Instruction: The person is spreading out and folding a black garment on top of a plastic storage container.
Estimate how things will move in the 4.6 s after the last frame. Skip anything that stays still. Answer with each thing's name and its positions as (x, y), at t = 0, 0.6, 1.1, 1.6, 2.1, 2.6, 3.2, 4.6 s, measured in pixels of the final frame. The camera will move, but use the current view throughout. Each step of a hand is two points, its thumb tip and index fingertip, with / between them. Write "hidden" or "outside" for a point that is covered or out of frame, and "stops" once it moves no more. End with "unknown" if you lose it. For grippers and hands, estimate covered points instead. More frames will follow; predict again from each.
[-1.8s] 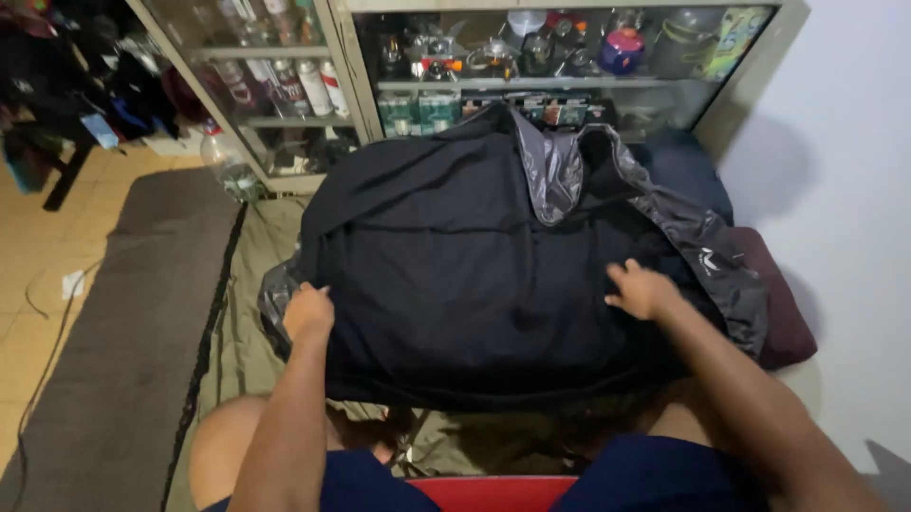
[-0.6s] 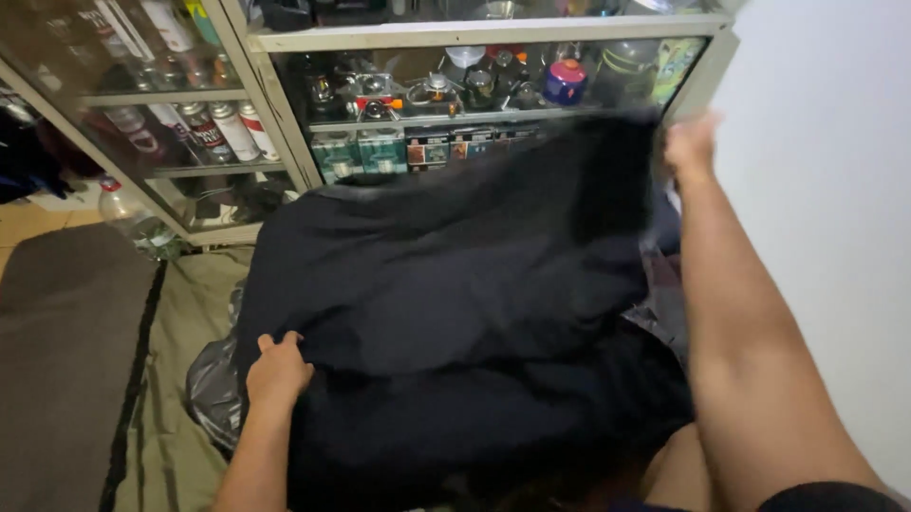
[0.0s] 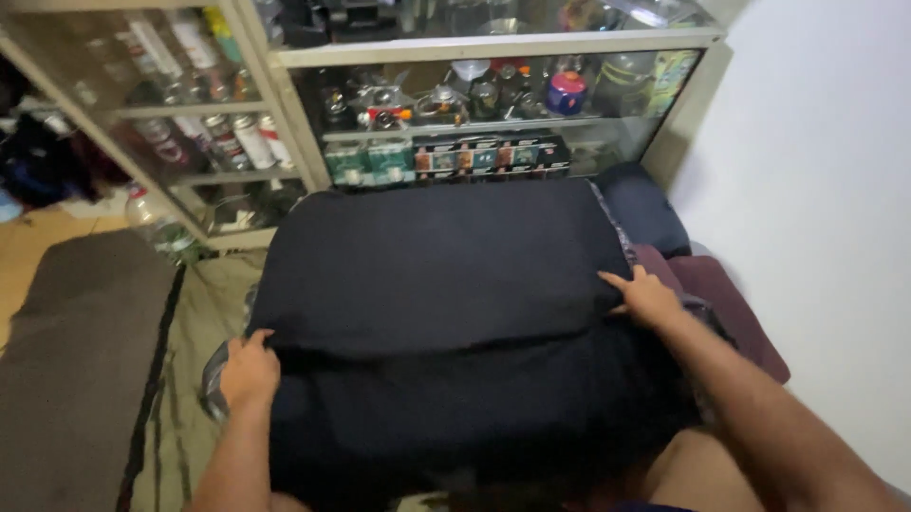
black garment with shiny gray side: (463, 327) (485, 308) (467, 329) (464, 346) (448, 335) (469, 350) (492, 339) (480, 243)
left hand: (262, 354)/(268, 333) (260, 239)/(227, 194) (259, 351)/(248, 362) (255, 458)/(235, 451) (236, 406)/(247, 390) (240, 380)/(238, 370) (224, 404)/(239, 377) (132, 136)/(62, 73)
right hand: (606, 316)/(604, 271) (684, 205)/(681, 180) (610, 304)/(608, 298) (697, 355)/(693, 360) (594, 333)/(584, 307) (639, 300)/(630, 296) (712, 325)/(691, 307) (734, 92)/(768, 59)

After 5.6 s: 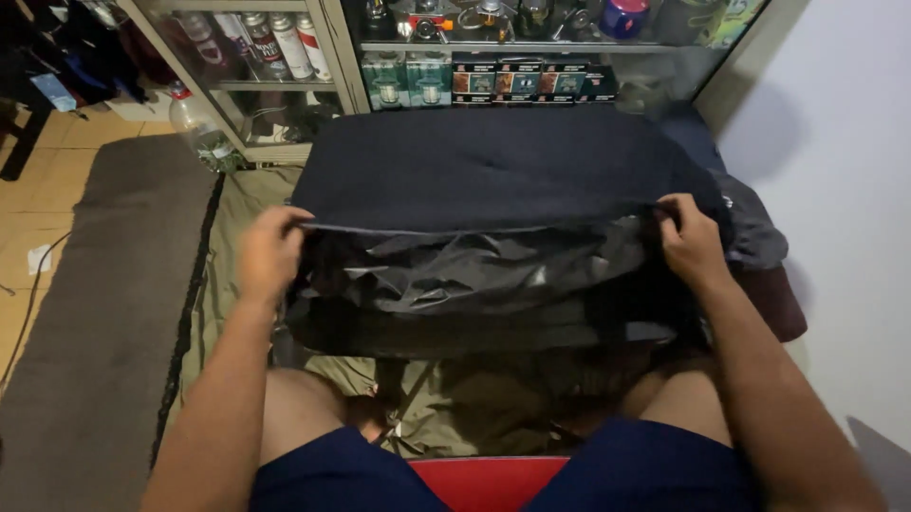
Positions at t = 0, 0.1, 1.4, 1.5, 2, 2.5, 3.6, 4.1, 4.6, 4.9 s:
black garment with shiny gray side: (491, 206) (486, 210) (495, 199) (492, 212) (490, 205) (492, 196) (510, 207) (504, 211) (500, 198) (519, 193)
left hand: (294, 235)/(309, 219) (258, 223)/(271, 201) (259, 250)/(251, 259) (271, 264)/(267, 272) (399, 333)/(398, 284) (353, 250)/(363, 243) (332, 242)/(339, 223) (519, 276)/(517, 263) (507, 265)/(517, 256) (536, 234)/(531, 246)
right hand: (660, 214)/(661, 201) (641, 234)/(656, 201) (725, 218)/(728, 220) (707, 230)/(709, 241) (706, 232)/(721, 235) (694, 221)/(703, 224) (710, 275)/(700, 277) (678, 214)/(703, 197) (672, 206)/(719, 189) (707, 191)/(718, 183)

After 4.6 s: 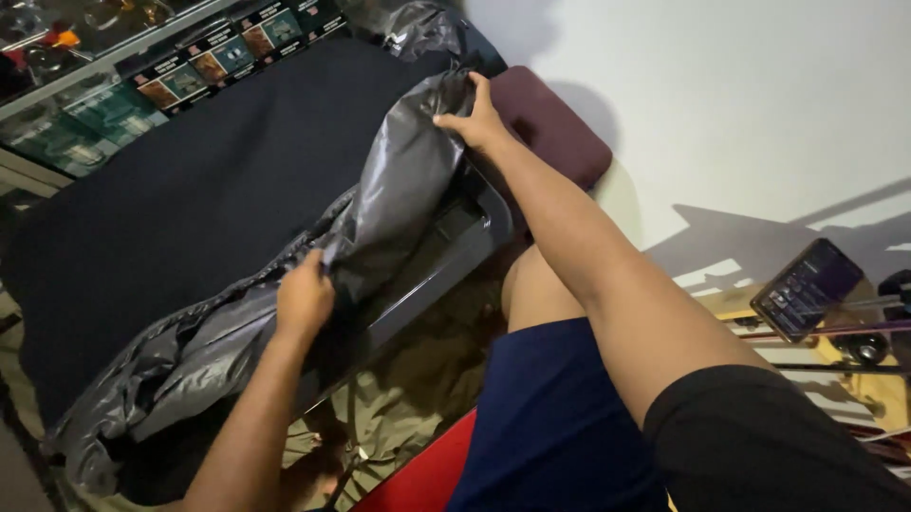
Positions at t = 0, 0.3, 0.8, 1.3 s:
left hand: (318, 280)/(325, 262) (297, 254)/(304, 266) (292, 261)/(293, 239) (361, 269)/(361, 255)
right hand: (436, 118)/(469, 73) (455, 85)/(460, 71) (506, 115)/(530, 99) (524, 111)/(537, 83)

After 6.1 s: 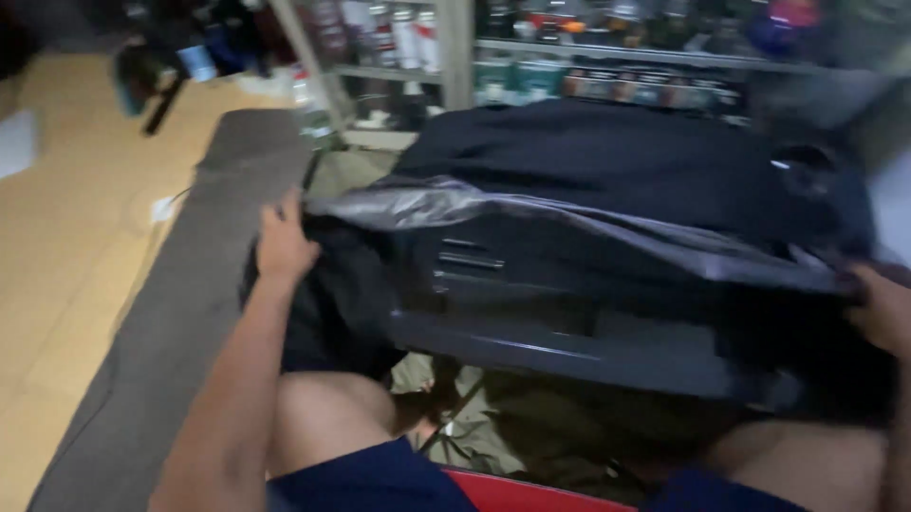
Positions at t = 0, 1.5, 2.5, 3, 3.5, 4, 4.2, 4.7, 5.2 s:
black garment with shiny gray side: (569, 199) (620, 210) (613, 224) (601, 207) (621, 192) (609, 239) (605, 244) (618, 254) (631, 253)
left hand: (313, 247)/(298, 202) (410, 265)/(412, 239) (378, 270)/(379, 265) (420, 235)/(424, 229) (403, 242)/(402, 237) (386, 289)/(383, 294) (396, 309)/(393, 301) (367, 308)/(364, 308) (346, 284)/(339, 265)
right hand: (851, 317)/(847, 272) (831, 295)/(820, 285) (847, 331)/(843, 335) (787, 257)/(785, 259) outside (830, 343)/(854, 363) (837, 336)/(868, 342) outside (882, 410)/(882, 402)

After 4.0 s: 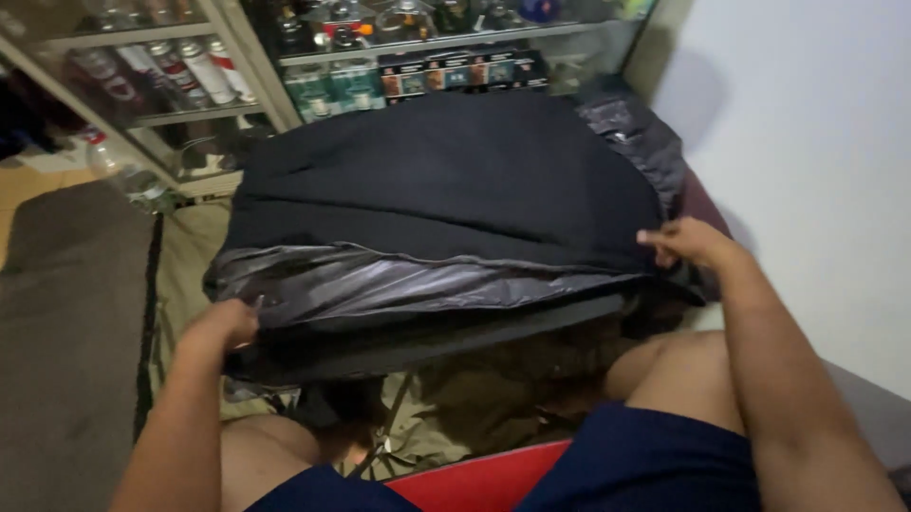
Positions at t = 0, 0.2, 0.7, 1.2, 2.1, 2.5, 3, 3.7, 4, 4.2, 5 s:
black garment with shiny gray side: (448, 213) (450, 219) (460, 225) (466, 220) (458, 221) (462, 223) (472, 218) (473, 227) (480, 231) (480, 226) (467, 227)
left hand: (253, 332)/(253, 338) (268, 348)/(264, 341) (242, 358)/(239, 359) (202, 343)/(191, 326) (541, 341)/(558, 318) (642, 318)/(642, 317) (660, 292)/(656, 294) (440, 265)/(443, 258) (362, 255)/(363, 251) (328, 249)/(329, 249) (304, 242)/(306, 239)
right hand: (640, 242)/(662, 251) (650, 235)/(673, 232) (719, 231)/(717, 230) (680, 280)/(679, 274) (663, 267)/(664, 261) (677, 227)/(692, 213) (669, 278)/(676, 284) (703, 243)/(710, 228) (711, 253)/(704, 243) (715, 250)/(706, 239) (710, 242)/(703, 236)

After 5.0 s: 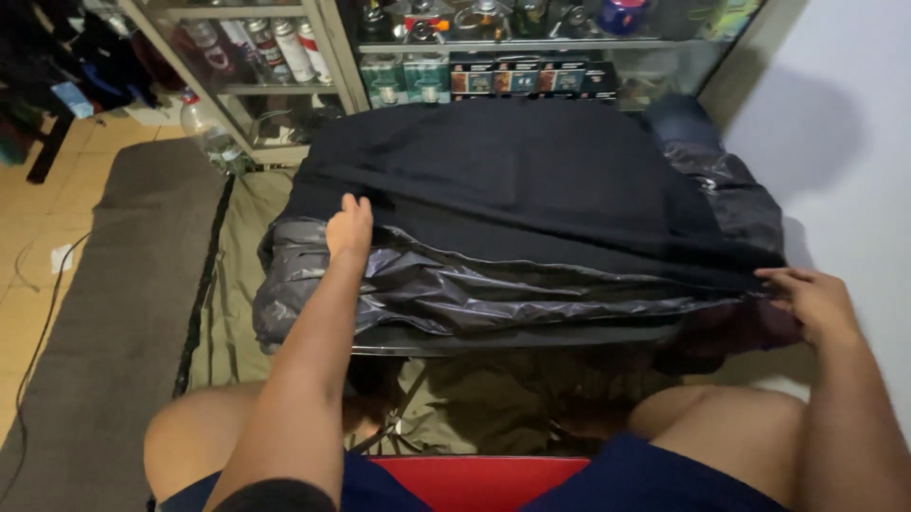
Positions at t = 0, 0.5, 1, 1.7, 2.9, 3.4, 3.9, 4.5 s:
black garment with shiny gray side: (512, 220) (493, 190) (506, 206) (510, 191) (516, 208) (506, 202) stops
left hand: (356, 212)/(358, 209) (232, 104)/(234, 90) (324, 327)/(317, 313) (324, 278)/(335, 276) (291, 291)/(300, 269) (385, 311)/(383, 296) (355, 285)/(347, 285) (344, 295)/(340, 301)
right hand: (768, 274)/(762, 268) (773, 251)/(763, 241) (755, 243)/(766, 237) (821, 250)/(815, 246) (739, 263)/(763, 260) (655, 285)/(649, 283) (659, 294)/(658, 280) (703, 280)/(688, 266)

